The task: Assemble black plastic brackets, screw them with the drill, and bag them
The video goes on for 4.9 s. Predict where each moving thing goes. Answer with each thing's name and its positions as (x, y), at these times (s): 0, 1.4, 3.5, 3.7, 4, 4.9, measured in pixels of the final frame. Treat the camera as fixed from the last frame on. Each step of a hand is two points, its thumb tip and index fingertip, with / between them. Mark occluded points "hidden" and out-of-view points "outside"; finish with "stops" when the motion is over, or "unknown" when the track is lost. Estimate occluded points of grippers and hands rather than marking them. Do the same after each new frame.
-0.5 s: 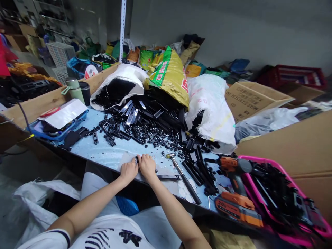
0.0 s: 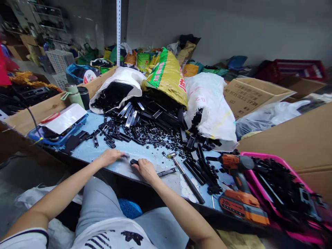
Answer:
white paper notebook: (65, 118) (65, 118) (49, 103) (42, 102) (42, 101) (52, 101)
black plastic bracket arm: (135, 163) (150, 169) stops
left hand: (117, 154)/(119, 152) (138, 164)/(139, 156) (48, 116)/(44, 114) (45, 116)/(41, 112) (46, 115)/(41, 114) (52, 117)/(50, 116)

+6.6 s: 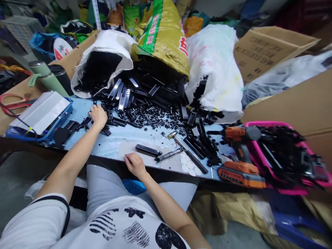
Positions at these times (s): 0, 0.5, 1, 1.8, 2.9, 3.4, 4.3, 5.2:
black plastic bracket arm: (148, 150) (148, 150) (148, 150) (146, 142) (155, 141) (146, 150) (137, 150) (153, 151)
black forked plastic strip: (169, 154) (169, 154) (169, 154) (169, 154) (169, 154) (169, 154) (169, 154) (161, 155)
left hand: (111, 109)/(107, 109) (147, 129)/(149, 129) (135, 151)/(134, 140) (152, 122)/(150, 124) (148, 142)/(151, 133) (137, 153)/(134, 147) (138, 156)/(135, 155) (153, 153)/(153, 145)
right hand: (127, 158)/(124, 158) (126, 159)/(124, 159) (137, 150)/(134, 143) (149, 145)/(149, 141) (150, 146)/(151, 130) (168, 144)/(166, 141) (137, 144)/(136, 145) (155, 155)/(159, 145)

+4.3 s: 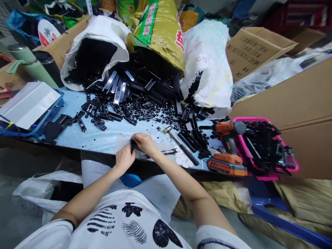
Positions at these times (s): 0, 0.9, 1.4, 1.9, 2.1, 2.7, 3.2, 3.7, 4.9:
black plastic bracket arm: (133, 145) (150, 145) (157, 188) (157, 183) (144, 149) (135, 122) stops
black forked plastic strip: (167, 152) (160, 149) (177, 191) (168, 199) (149, 154) hidden hidden hidden hidden
black plastic bracket arm: hidden hidden hidden hidden hidden (132, 88) (144, 94) (157, 129) (149, 144)
left hand: (135, 149)/(132, 149) (149, 147)/(149, 139) (148, 170)/(143, 170) (147, 191)/(154, 164) (146, 156)/(143, 142) (135, 106)/(133, 104) (125, 106)/(125, 106) (138, 99)/(137, 99) (132, 144)/(130, 146)
right hand: (134, 138)/(132, 139) (151, 149)/(154, 139) (179, 188)/(172, 178) (146, 145)/(143, 135) (152, 118)/(152, 115) (131, 91)/(134, 89) (148, 99)/(147, 98) (160, 129)/(161, 133) (152, 145)/(149, 139)

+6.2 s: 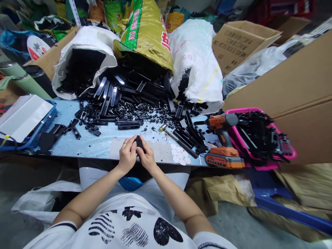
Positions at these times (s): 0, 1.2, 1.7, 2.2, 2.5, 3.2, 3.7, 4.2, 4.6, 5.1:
black plastic bracket arm: (139, 142) (132, 149) (133, 150) (130, 150) (130, 149) (130, 151) (139, 147) (139, 147) (137, 146) (139, 148)
short black plastic link: (135, 142) (127, 157) (128, 158) hidden hidden hidden (132, 154) (132, 154) (132, 154) (134, 157)
black forked plastic strip: hidden hidden (193, 108) (158, 147) (149, 157) (148, 155) (154, 152) stops
left hand: (134, 143)/(137, 136) (124, 150)/(120, 144) (127, 147)/(120, 136) (144, 156)/(146, 148) (138, 153)/(143, 148) (144, 160)/(141, 150) (151, 131)/(151, 129) (126, 139)/(125, 138) (124, 143)/(124, 141) (136, 150)/(136, 145)

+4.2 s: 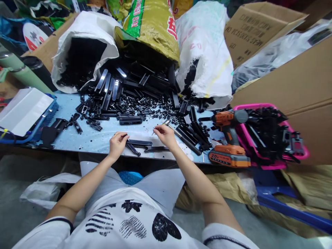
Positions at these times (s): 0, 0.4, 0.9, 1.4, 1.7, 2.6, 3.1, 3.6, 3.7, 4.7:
black plastic bracket arm: (140, 143) (138, 143) (141, 144) (138, 143) (136, 141) (136, 141) (136, 164) (150, 173) (139, 140) (127, 127)
black forked plastic strip: (157, 149) (157, 149) (156, 150) (156, 148) (159, 146) (157, 145) (153, 166) (156, 179) (144, 142) hidden
left hand: (127, 136)/(127, 134) (126, 139)/(126, 137) (138, 147)/(138, 141) (148, 152)/(146, 143) (146, 147)/(145, 138) (143, 147)/(142, 137) (141, 154)/(135, 154) (145, 181)/(153, 158) (142, 149)/(143, 135) (96, 100)/(98, 97)
right hand: (155, 130)/(154, 130) (154, 141)/(152, 142) (153, 150)/(150, 143) (157, 147)/(154, 140) (179, 135)/(181, 135) (180, 135)/(183, 138) (158, 166)/(162, 159) (140, 150)/(136, 141) (149, 117)/(148, 114) unknown

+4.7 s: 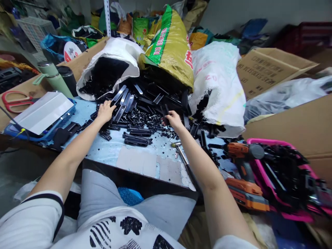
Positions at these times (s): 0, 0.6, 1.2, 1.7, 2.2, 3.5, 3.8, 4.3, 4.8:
black plastic bracket arm: hidden (153, 157) (154, 157) (145, 155) (143, 157) (143, 156) (140, 157) (144, 158) (141, 159)
short black plastic link: hidden (145, 151) (149, 155) (134, 160) (133, 166) (133, 166) hidden hidden hidden
black forked plastic strip: hidden hidden hidden hidden hidden (206, 129) (169, 159) (156, 174) (159, 170)
left hand: (111, 110)/(113, 108) (145, 154)/(148, 145) (147, 157)/(152, 148) (135, 156)/(132, 147) (133, 158)/(129, 150) (133, 161)/(131, 153) (149, 157)/(150, 153) (156, 170)/(155, 157) (155, 172)/(152, 161)

